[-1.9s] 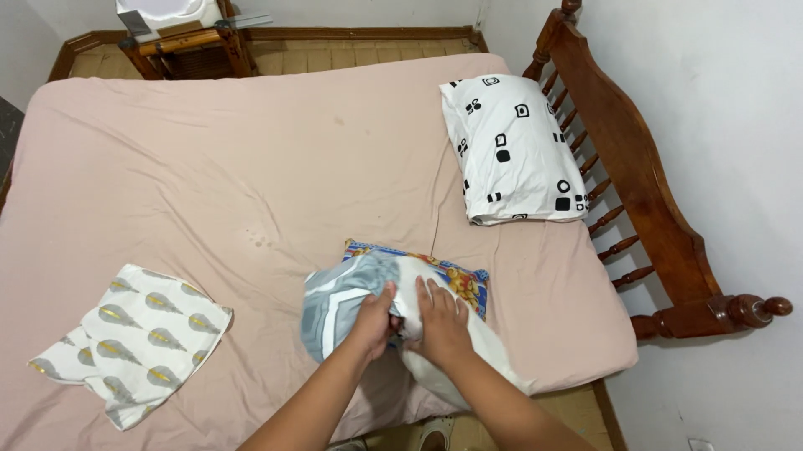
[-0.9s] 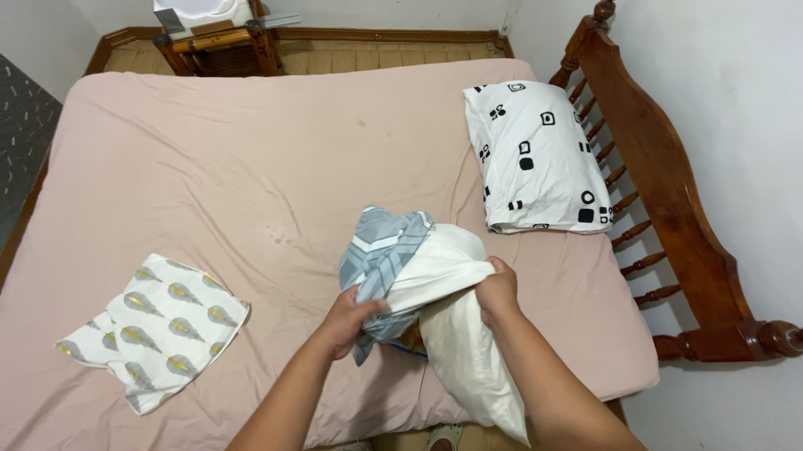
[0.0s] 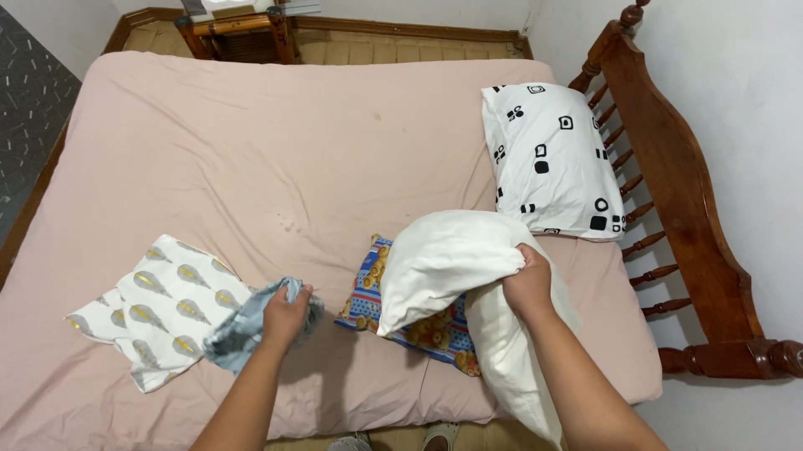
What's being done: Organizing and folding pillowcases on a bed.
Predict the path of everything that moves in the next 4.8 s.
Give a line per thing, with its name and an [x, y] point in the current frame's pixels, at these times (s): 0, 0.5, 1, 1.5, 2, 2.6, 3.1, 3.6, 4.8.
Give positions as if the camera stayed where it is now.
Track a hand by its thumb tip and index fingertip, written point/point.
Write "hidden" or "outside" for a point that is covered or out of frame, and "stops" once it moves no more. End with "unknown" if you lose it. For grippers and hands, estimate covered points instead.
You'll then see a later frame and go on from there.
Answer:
blue-gray geometric pillowcase: [251, 326] [337, 310] [368, 301] [297, 324] [216, 355] [141, 310] [190, 292] stops
plain white pillow: [483, 288] [436, 291] [444, 267] stops
left hand: [307, 285]/[296, 292] [327, 295]/[327, 284] [339, 308]/[349, 269] [207, 356]/[197, 338] [142, 383]/[131, 382] [152, 359]/[140, 351] [240, 294]/[249, 296] [420, 290]/[422, 290] [523, 234]/[517, 225]
right hand: [499, 261]/[499, 259] [422, 332]/[431, 318] [399, 308]/[400, 252] [366, 299]/[358, 291] [262, 305]/[265, 299] [248, 304]/[251, 303] [357, 272]/[348, 281] [517, 289]/[506, 291] [596, 248]/[590, 249]

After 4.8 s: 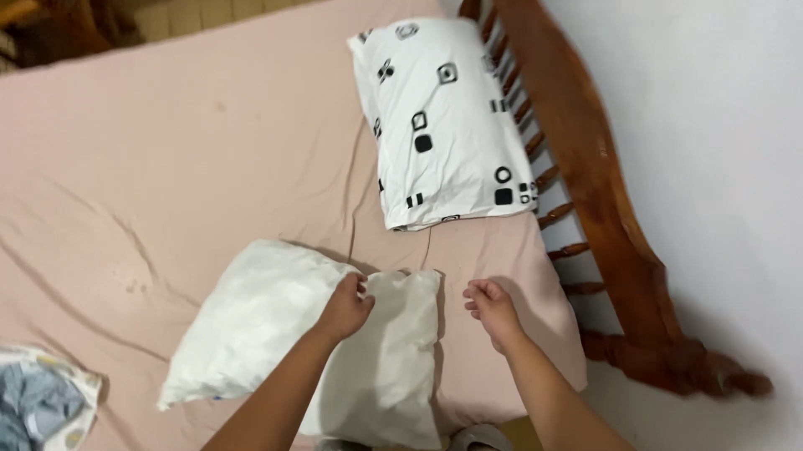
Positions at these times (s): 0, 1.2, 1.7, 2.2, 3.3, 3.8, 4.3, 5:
white pillowcase with black squares: [442, 125] [432, 119] [418, 206] [374, 312] outside outside outside [242, 420]
light blue pillow with round motifs: hidden hidden [417, 291] [361, 372] outside outside outside outside
left hand: [371, 298]/[363, 281] [403, 211]/[392, 214] [387, 286]/[361, 293] [231, 374]/[216, 383] outside outside outside/[0, 421] outside
right hand: [471, 289]/[467, 286] [461, 256]/[488, 226] [469, 312]/[494, 267] [476, 340]/[474, 316] outside outside outside [321, 449]/[323, 395]

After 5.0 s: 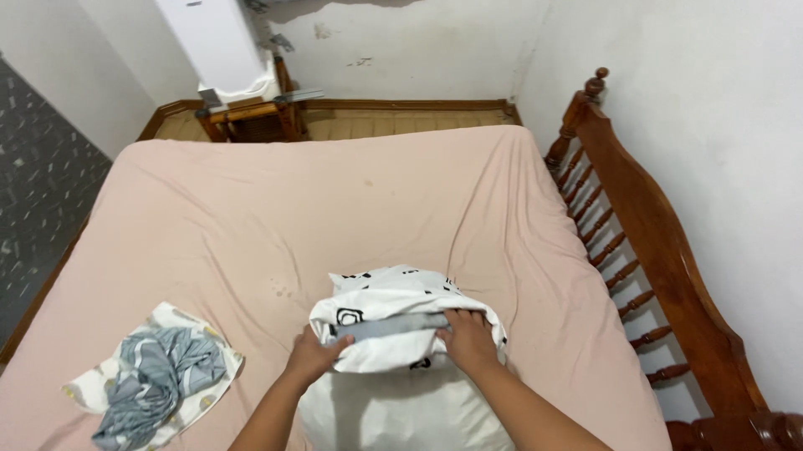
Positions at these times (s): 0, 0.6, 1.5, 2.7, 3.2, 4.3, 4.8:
white pillowcase with black squares: [401, 307] [384, 321] [413, 314] [422, 302] [467, 298] [488, 315] [459, 335]
light blue pillow with round motifs: [395, 326] [383, 300] [438, 358] [484, 299] [503, 323] [551, 379] [522, 338]
left hand: [351, 343]/[331, 324] [325, 319]/[315, 297] [361, 351]/[354, 316] [380, 334]/[384, 329] [402, 325]/[412, 318] [433, 354]/[434, 353] [427, 264]/[427, 262]
right hand: [438, 334]/[444, 307] [446, 320]/[440, 300] [376, 370]/[396, 316] [534, 281]/[519, 275] [523, 332]/[566, 310] [465, 397]/[491, 353] [477, 302]/[484, 287]

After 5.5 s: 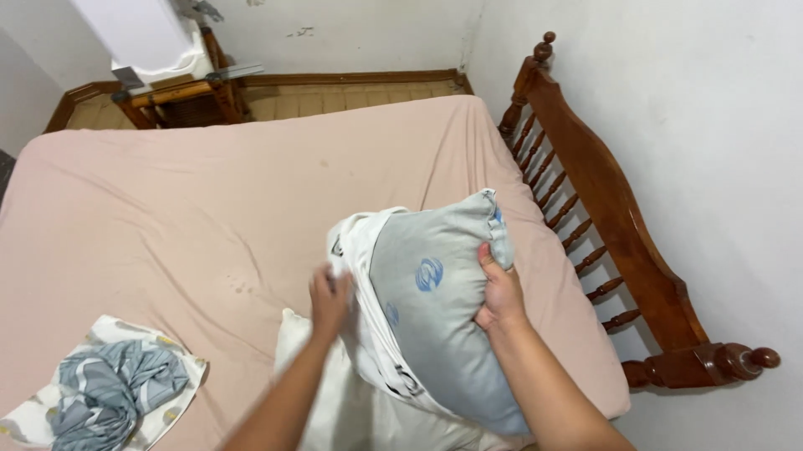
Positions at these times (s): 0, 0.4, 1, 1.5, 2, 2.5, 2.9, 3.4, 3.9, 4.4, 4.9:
white pillowcase with black squares: [364, 294] [364, 275] [381, 262] [353, 271] [337, 309] [323, 307] [332, 308] [327, 285] [341, 235] [350, 291] [375, 288]
light blue pillow with round motifs: [442, 307] [420, 296] [432, 284] [449, 305] [438, 327] [432, 331] [433, 328] [421, 314] [383, 308] [404, 366] [469, 366]
left hand: [348, 276]/[331, 268] [374, 362]/[366, 358] [354, 295]/[358, 295] [422, 252]/[423, 242] [363, 274]/[349, 263] [344, 300]/[334, 301] [354, 295]/[345, 291] [342, 329]/[318, 319] [328, 341]/[351, 351] [334, 339]/[329, 349] [411, 334]/[401, 349]
right hand: [482, 243]/[469, 234] [472, 238]/[449, 236] [461, 289]/[489, 251] [458, 330]/[462, 304] [469, 316]/[471, 298] [506, 332]/[502, 317] [471, 370]/[472, 294] [438, 316]/[452, 301] [441, 231]/[422, 237] [464, 343]/[468, 345] [386, 388]/[420, 345]

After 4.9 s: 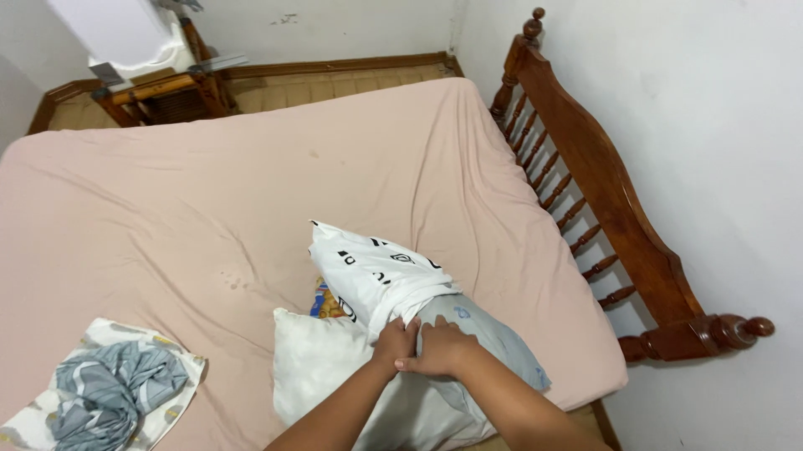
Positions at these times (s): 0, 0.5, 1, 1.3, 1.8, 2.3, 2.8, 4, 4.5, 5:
white pillowcase with black squares: [376, 273] [383, 274] [392, 272] [393, 276] [398, 275] [334, 231] [256, 269] [309, 222] [300, 345] [299, 327]
light blue pillow with round motifs: [477, 345] [475, 338] [496, 342] [501, 340] [502, 340] [455, 298] [389, 316] [418, 310] [424, 361] [428, 332]
left hand: [416, 317]/[406, 332] [424, 317]/[390, 305] [434, 314]/[427, 307] [442, 319]/[432, 316] [455, 324]/[448, 325] [359, 242]/[339, 252] [260, 272]/[243, 287] [317, 315]/[318, 302] [348, 317]/[346, 319] [334, 286]/[345, 283]
right hand: [396, 372]/[426, 327] [476, 360]/[466, 334] [473, 357]/[475, 324] [482, 345]/[470, 320] [465, 359]/[476, 330] [468, 317]/[491, 301] [420, 336]/[434, 310] [455, 260]/[466, 271] [412, 363]/[413, 324] [400, 399]/[405, 334]

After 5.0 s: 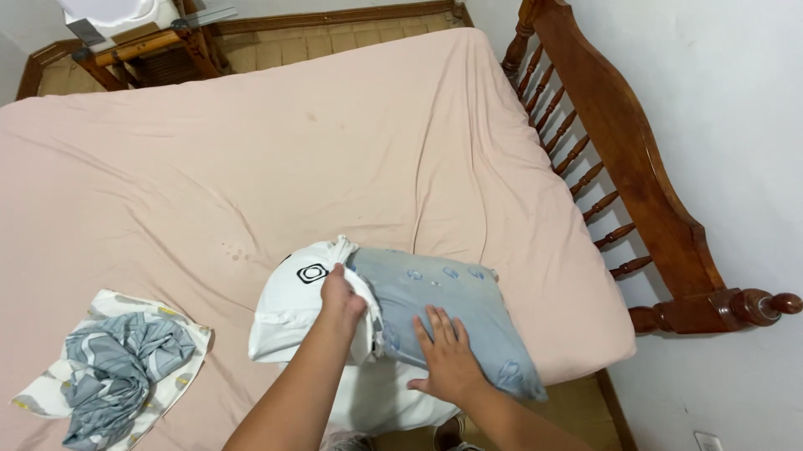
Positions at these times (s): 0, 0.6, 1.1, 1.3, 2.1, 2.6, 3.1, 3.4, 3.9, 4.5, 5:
white pillowcase with black squares: [307, 304] [345, 284] [346, 290] [341, 292] [275, 268] [283, 302] [251, 283] [238, 294] [234, 350] [264, 349] [304, 332]
light blue pillow with round motifs: [439, 316] [468, 303] [471, 311] [468, 307] [414, 289] [415, 325] [414, 292] [410, 260] [414, 298] [438, 308] [438, 308]
left hand: [342, 263]/[354, 259] [409, 319]/[377, 304] [401, 335]/[387, 329] [384, 339]/[373, 332] [248, 284]/[238, 274] [254, 324]/[258, 327] [236, 305]/[245, 304] [193, 324]/[189, 323] [207, 337]/[191, 321] [134, 416]/[164, 330] [163, 387]/[156, 380]
right hand: [409, 384]/[415, 317] [443, 329]/[446, 289] [444, 354]/[443, 303] [454, 333]/[443, 320] [429, 313]/[443, 300] [455, 350]/[464, 330] [452, 271]/[469, 272] [471, 253]/[485, 255] [418, 352]/[425, 347] [355, 292]/[349, 276] [406, 282]/[412, 265]

